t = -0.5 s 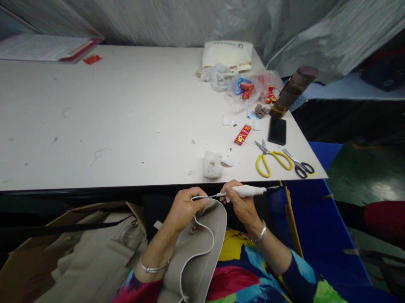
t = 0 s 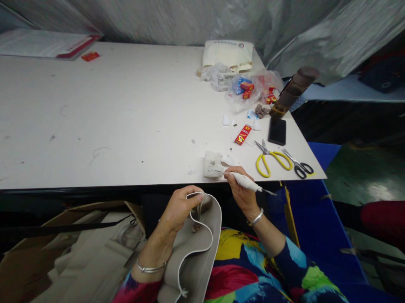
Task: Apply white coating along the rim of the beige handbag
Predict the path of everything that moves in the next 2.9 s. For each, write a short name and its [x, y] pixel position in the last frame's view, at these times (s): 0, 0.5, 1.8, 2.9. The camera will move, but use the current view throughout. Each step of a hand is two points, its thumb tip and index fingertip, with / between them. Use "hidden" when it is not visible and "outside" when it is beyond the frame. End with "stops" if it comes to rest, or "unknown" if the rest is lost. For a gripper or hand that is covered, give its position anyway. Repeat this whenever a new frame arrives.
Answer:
beige handbag: [195, 248] [193, 250] [199, 259] [201, 275]
white double-tipped applicator tool: [245, 182] [238, 179] [235, 186] [235, 223]
left hand: [206, 197]/[204, 196] [206, 197]/[203, 196] [212, 204]/[210, 204] [215, 211]/[213, 212]
right hand: [225, 173]/[225, 176] [220, 173]/[221, 175] [214, 190]/[218, 198] [219, 211]/[216, 209]

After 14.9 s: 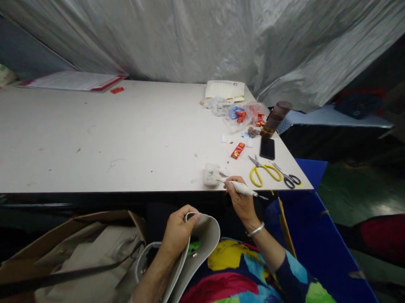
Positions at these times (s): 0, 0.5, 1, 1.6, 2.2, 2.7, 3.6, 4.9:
beige handbag: [192, 255] [194, 243] [194, 244] [190, 259] [192, 260] [195, 260] [182, 254] [180, 264]
white double-tipped applicator tool: [242, 189] [240, 186] [232, 187] [241, 187] [233, 202] [229, 200] [239, 187] [223, 193]
left hand: [200, 215]/[198, 219] [201, 210]/[199, 215] [201, 211]/[199, 216] [203, 217]/[202, 219] [206, 220]/[205, 221] [211, 223]/[207, 226] [192, 207]/[189, 208] [196, 213]/[193, 214]
right hand: [227, 182]/[227, 183] [224, 180]/[224, 180] [219, 181]/[219, 182] [223, 184]/[222, 187] [215, 204]/[214, 210] [212, 204]/[215, 213] [225, 180]/[224, 182] [204, 199]/[205, 204]

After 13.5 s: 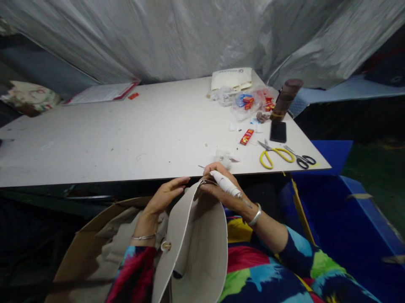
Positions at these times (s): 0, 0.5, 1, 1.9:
beige handbag: [193, 248] [187, 246] [192, 240] [192, 234]
white double-tipped applicator tool: [226, 184] [214, 199] [213, 200] [222, 201]
left hand: [185, 183]/[187, 178] [198, 197]/[200, 188] [200, 193]/[200, 193] [199, 196]/[200, 186]
right hand: [200, 187]/[204, 177] [196, 192]/[199, 187] [199, 190]/[199, 186] [201, 195]/[205, 191]

